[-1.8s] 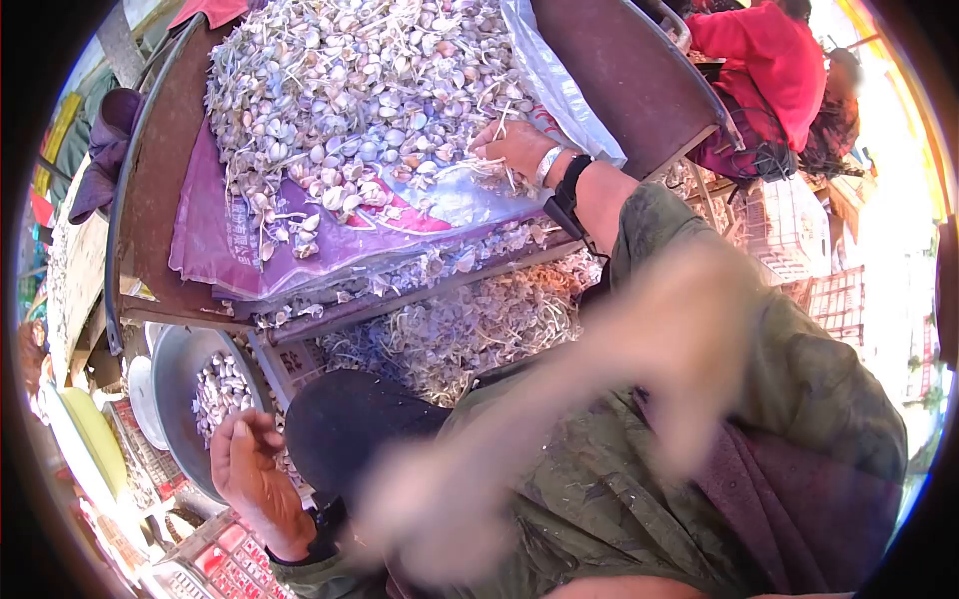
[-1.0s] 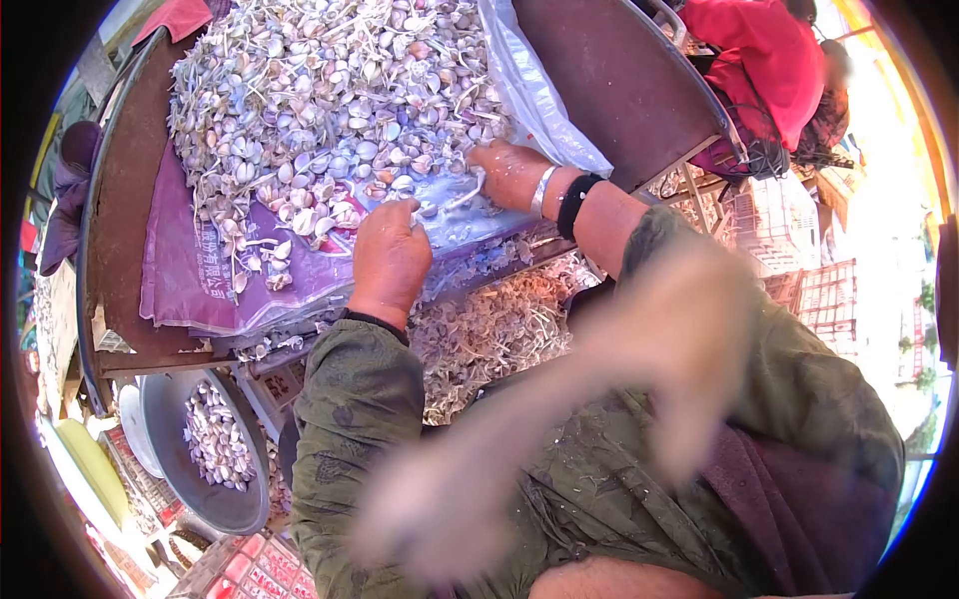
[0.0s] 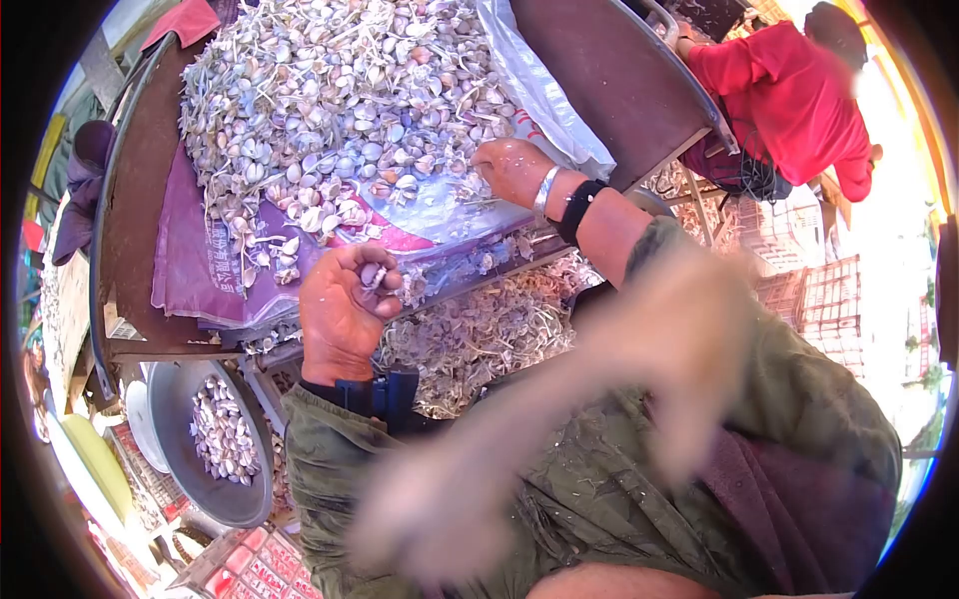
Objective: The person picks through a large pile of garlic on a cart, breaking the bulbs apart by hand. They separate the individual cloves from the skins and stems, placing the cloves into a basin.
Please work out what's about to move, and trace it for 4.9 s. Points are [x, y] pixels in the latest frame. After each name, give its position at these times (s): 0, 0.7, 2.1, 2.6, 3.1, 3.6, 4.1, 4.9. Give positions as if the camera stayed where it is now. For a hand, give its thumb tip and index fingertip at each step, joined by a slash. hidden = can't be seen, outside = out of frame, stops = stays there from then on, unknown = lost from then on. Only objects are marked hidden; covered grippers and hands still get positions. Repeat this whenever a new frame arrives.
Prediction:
purple garlic clove: [372, 276] [420, 263] [375, 310] [353, 328] hidden hidden hidden hidden
pale garlic clove: hidden hidden [405, 176] [372, 280] [347, 348] [310, 491] [342, 422] [369, 371]
white garlic clove: hidden hidden hidden hidden hidden [375, 184] [376, 289] [359, 341]
left hand: [354, 249]/[375, 248] [410, 269]/[429, 276] [367, 271]/[384, 268] [350, 272]/[380, 265] [286, 561]/[309, 566] [277, 466]/[362, 432] [351, 273]/[367, 283] [312, 308]/[365, 305]
right hand: [490, 175]/[483, 169] [436, 265]/[418, 257] [415, 174]/[410, 168] [386, 224]/[384, 222] [381, 194]/[384, 193] [378, 191]/[378, 181] [379, 289]/[364, 278] [359, 323]/[339, 321]

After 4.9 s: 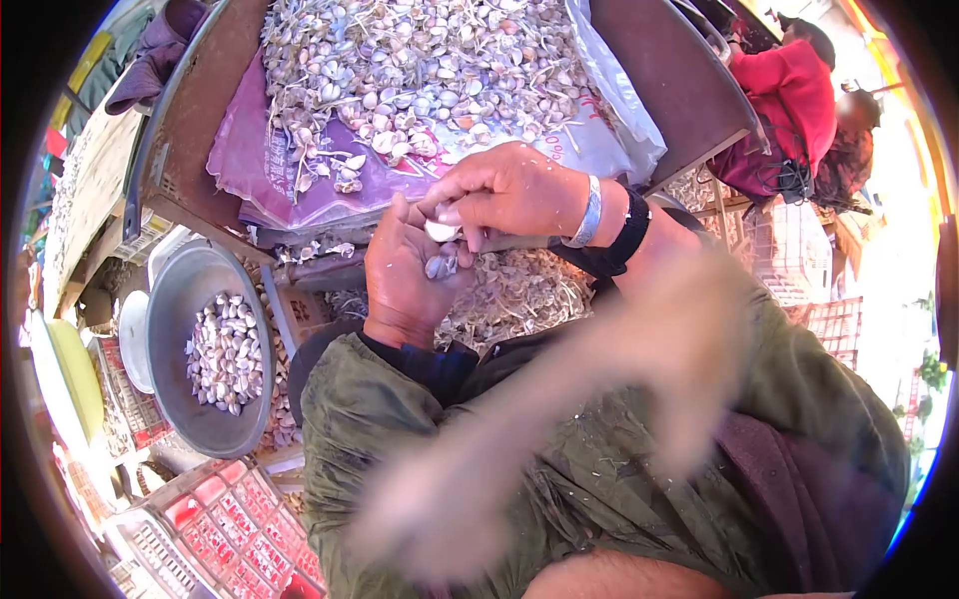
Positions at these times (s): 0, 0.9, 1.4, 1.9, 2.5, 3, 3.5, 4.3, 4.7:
white garlic clove: hidden hidden hidden [462, 183] [448, 187] [430, 193] [399, 198] [408, 197] [415, 201]
left hand: [398, 193]/[453, 200] [197, 382]/[202, 377] [328, 155]/[361, 148] [450, 161]/[475, 171] [628, 409]/[748, 368] [394, 172]/[465, 173] [384, 202]/[414, 185] [394, 198]/[420, 185] [407, 201]/[429, 191]
right hand: [451, 208]/[428, 206] [481, 119]/[476, 115] [462, 121]/[465, 124] [486, 148]/[483, 144] [494, 153]/[489, 151] [431, 138]/[429, 139] [420, 150]/[419, 142] [511, 273]/[417, 253] [569, 279]/[447, 253]

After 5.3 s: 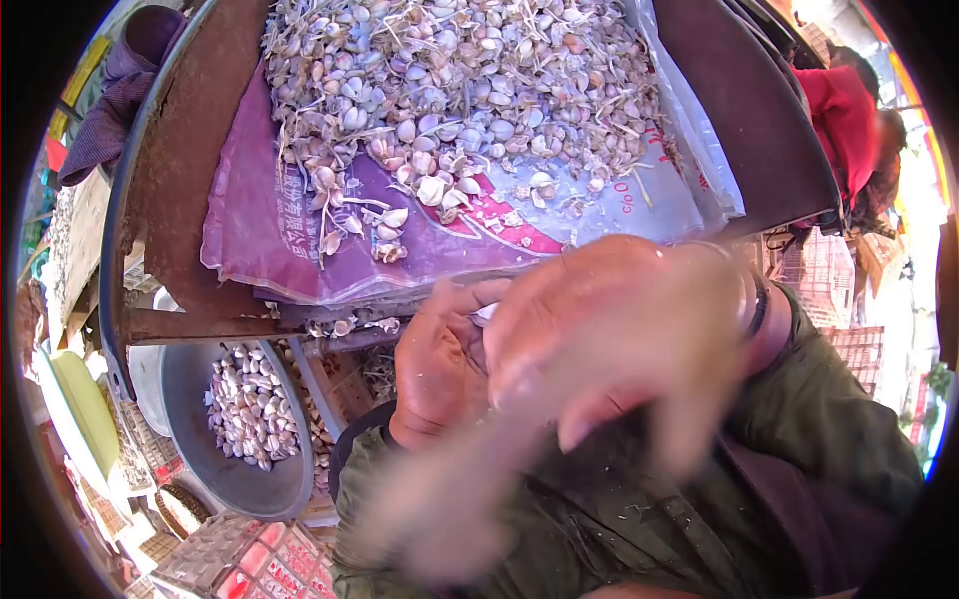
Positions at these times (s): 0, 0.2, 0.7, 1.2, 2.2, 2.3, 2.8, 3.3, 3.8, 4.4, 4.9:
white garlic clove: [485, 313] [478, 316] [451, 324] hidden hidden hidden hidden hidden hidden hidden hidden
small white garlic bulb: hidden hidden hidden hidden [428, 198] [431, 193] [437, 251] [438, 287] [456, 291] hidden hidden
left hand: [459, 271]/[520, 278] [455, 298]/[483, 290] [439, 274]/[458, 268] [466, 287]/[479, 294] [225, 402]/[271, 357] [301, 325]/[339, 290] [439, 251]/[442, 248] [416, 281]/[426, 266] [449, 291]/[453, 269] outside unknown
right hand: [575, 427]/[551, 405] [483, 180]/[472, 171] [467, 170]/[463, 163] [485, 299]/[480, 287] [445, 201]/[429, 185] [449, 201]/[436, 184] [460, 256]/[449, 239] [453, 260]/[454, 263] [453, 276]/[465, 277] [477, 300]/[478, 295] [485, 333]/[489, 327]

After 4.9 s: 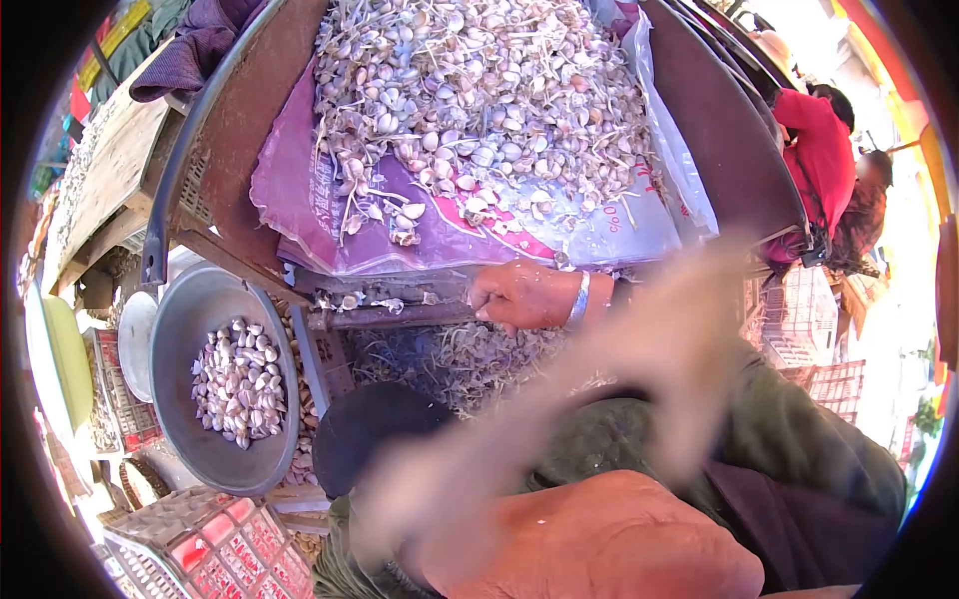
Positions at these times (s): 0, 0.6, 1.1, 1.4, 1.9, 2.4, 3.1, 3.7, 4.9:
handful of garlic cloves: hidden hidden hidden hidden hidden [436, 280] [443, 269] hidden [455, 295]
garlic piece with papery skin: hidden hidden hidden hidden hidden hidden [446, 219] [463, 259] hidden
left hand: outside [472, 351]/[563, 362] [217, 389]/[241, 350] [332, 256]/[378, 235] [433, 259]/[457, 259] [413, 247]/[445, 260] [426, 238]/[451, 240] [460, 252]/[466, 256] [450, 271]/[467, 267]
right hand: [483, 314]/[486, 312] [492, 300]/[487, 295] [510, 185]/[506, 189] [472, 180]/[466, 179] [479, 176]/[466, 177] [458, 167]/[440, 155] [460, 238]/[431, 208] [480, 261]/[461, 251] [721, 515]/[610, 534]

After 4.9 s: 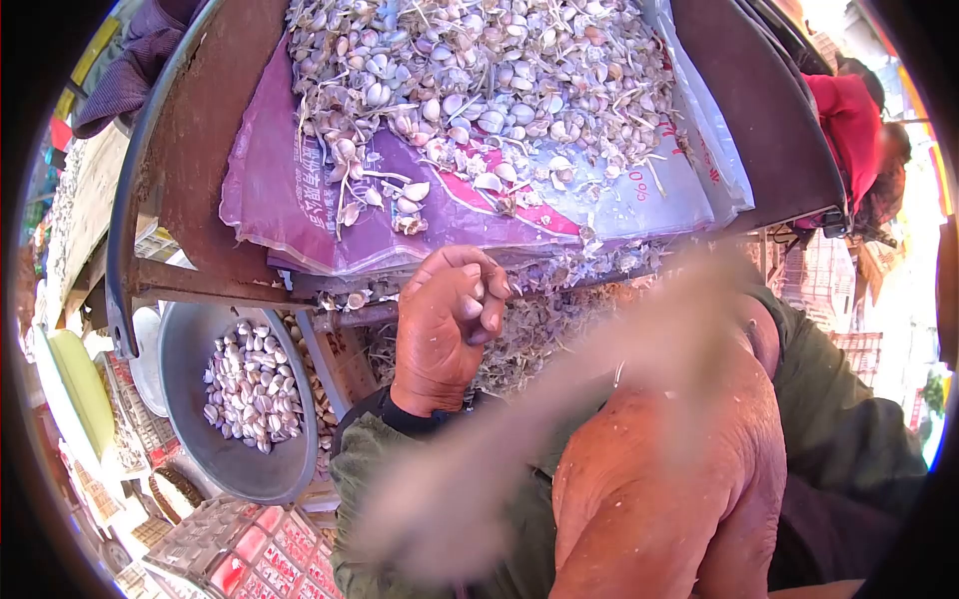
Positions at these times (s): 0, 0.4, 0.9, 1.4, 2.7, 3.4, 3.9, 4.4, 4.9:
handful of garlic cloves: [474, 299] [504, 323] [479, 310] [491, 308] [484, 318] [490, 313] [469, 321] stops
round white garlic clove: hidden hidden hidden hidden hidden hidden [408, 190] [439, 239] hidden
left hand: [465, 272]/[486, 265] [450, 252]/[514, 264] [472, 265]/[499, 269] [483, 269]/[510, 271] [479, 267]/[503, 271] [465, 261]/[516, 276] [456, 282]/[488, 276] [462, 281]/[489, 278] [466, 282]/[494, 279]
right hand: outside [541, 372]/[544, 338] [505, 174]/[507, 170] [701, 545]/[677, 505] [501, 186]/[490, 177] [592, 496]/[561, 469] [425, 187]/[411, 185] [470, 230]/[431, 226] [571, 468]/[541, 471]

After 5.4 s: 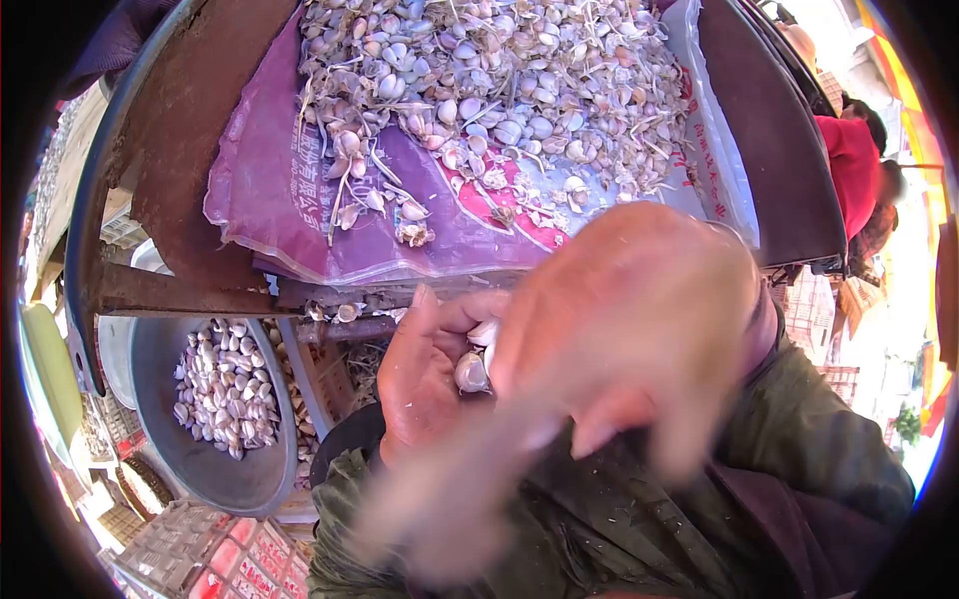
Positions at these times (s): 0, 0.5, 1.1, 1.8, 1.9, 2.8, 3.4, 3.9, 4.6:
handful of garlic cloves: [478, 359] [469, 363] [481, 345] [490, 353] [491, 354] [419, 364] hidden hidden hidden
pink garlic clove: hidden [403, 219] [483, 284] hidden hidden hidden hidden hidden hidden
unpeeled garlic clove: hidden hidden hidden hidden hidden hidden [528, 223] [496, 325] [468, 319]
left hand: [442, 293]/[516, 302] [448, 311]/[496, 319] [450, 285]/[502, 301] [473, 295]/[519, 318] [466, 296]/[518, 316] [378, 317]/[432, 318] [212, 447]/[209, 396] [488, 273]/[523, 272] [471, 281]/[495, 282]
right hand: [549, 379]/[534, 386] [424, 215]/[413, 207] [515, 278]/[475, 254] [605, 512]/[575, 514] [601, 505]/[571, 507] [468, 170]/[467, 157] [551, 223]/[514, 203] [547, 316]/[530, 299] [460, 174]/[456, 170]

